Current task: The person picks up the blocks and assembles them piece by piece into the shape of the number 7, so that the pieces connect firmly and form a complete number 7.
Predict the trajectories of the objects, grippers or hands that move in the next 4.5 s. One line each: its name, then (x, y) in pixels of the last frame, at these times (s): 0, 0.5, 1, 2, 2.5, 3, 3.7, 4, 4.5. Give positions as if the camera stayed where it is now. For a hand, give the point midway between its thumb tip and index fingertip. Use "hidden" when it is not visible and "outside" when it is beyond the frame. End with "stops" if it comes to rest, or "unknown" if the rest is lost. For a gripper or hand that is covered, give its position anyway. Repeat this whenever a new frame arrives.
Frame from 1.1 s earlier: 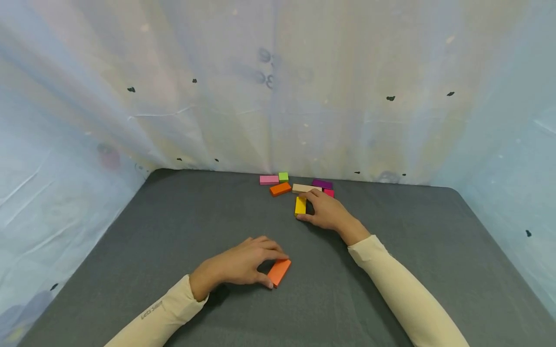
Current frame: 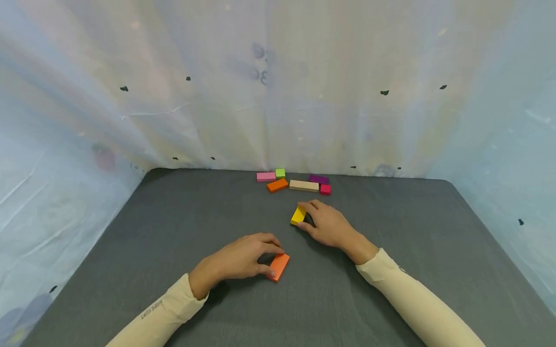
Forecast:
yellow rectangular block: (299, 216) (295, 233) (289, 240) stops
right hand: (295, 215) (291, 232) (281, 245) (285, 247) (286, 245) (285, 245) (287, 246) (286, 246) (302, 219)

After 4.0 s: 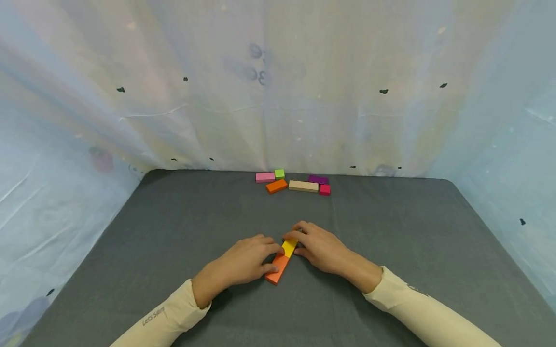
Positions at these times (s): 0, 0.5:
right hand: (285, 247) (301, 219)

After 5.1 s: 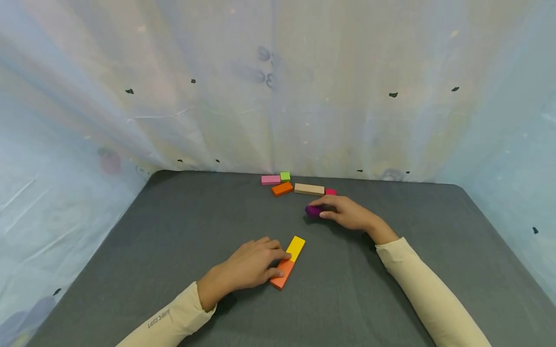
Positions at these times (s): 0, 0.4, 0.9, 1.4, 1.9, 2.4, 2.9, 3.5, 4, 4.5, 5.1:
purple rectangular block: (316, 210) (308, 224) (307, 227) (308, 224) (307, 228) stops
right hand: (312, 212) (303, 224) (303, 226) (304, 224) (302, 229) (301, 231) (299, 232) (299, 232) (299, 228) (318, 199) (325, 197)

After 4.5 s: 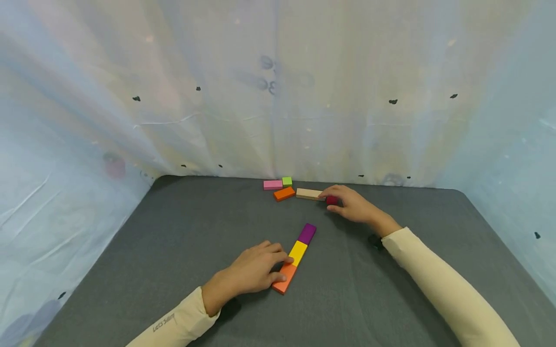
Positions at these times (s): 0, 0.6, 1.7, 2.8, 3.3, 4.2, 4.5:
small crimson square block: (332, 200) (332, 200) (320, 209) (312, 216) (300, 214) (294, 206) (294, 206)
right hand: (320, 203) (327, 201) (317, 209) (308, 216) (295, 213) (290, 206) (290, 206)

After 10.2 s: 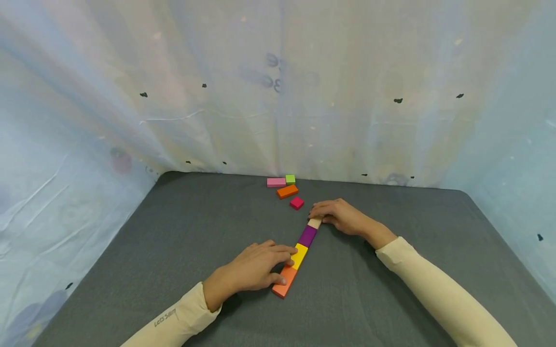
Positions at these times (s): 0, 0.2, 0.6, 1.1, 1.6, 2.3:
right hand: (312, 219) (313, 220) (312, 216) (301, 205) (293, 205) (294, 203)

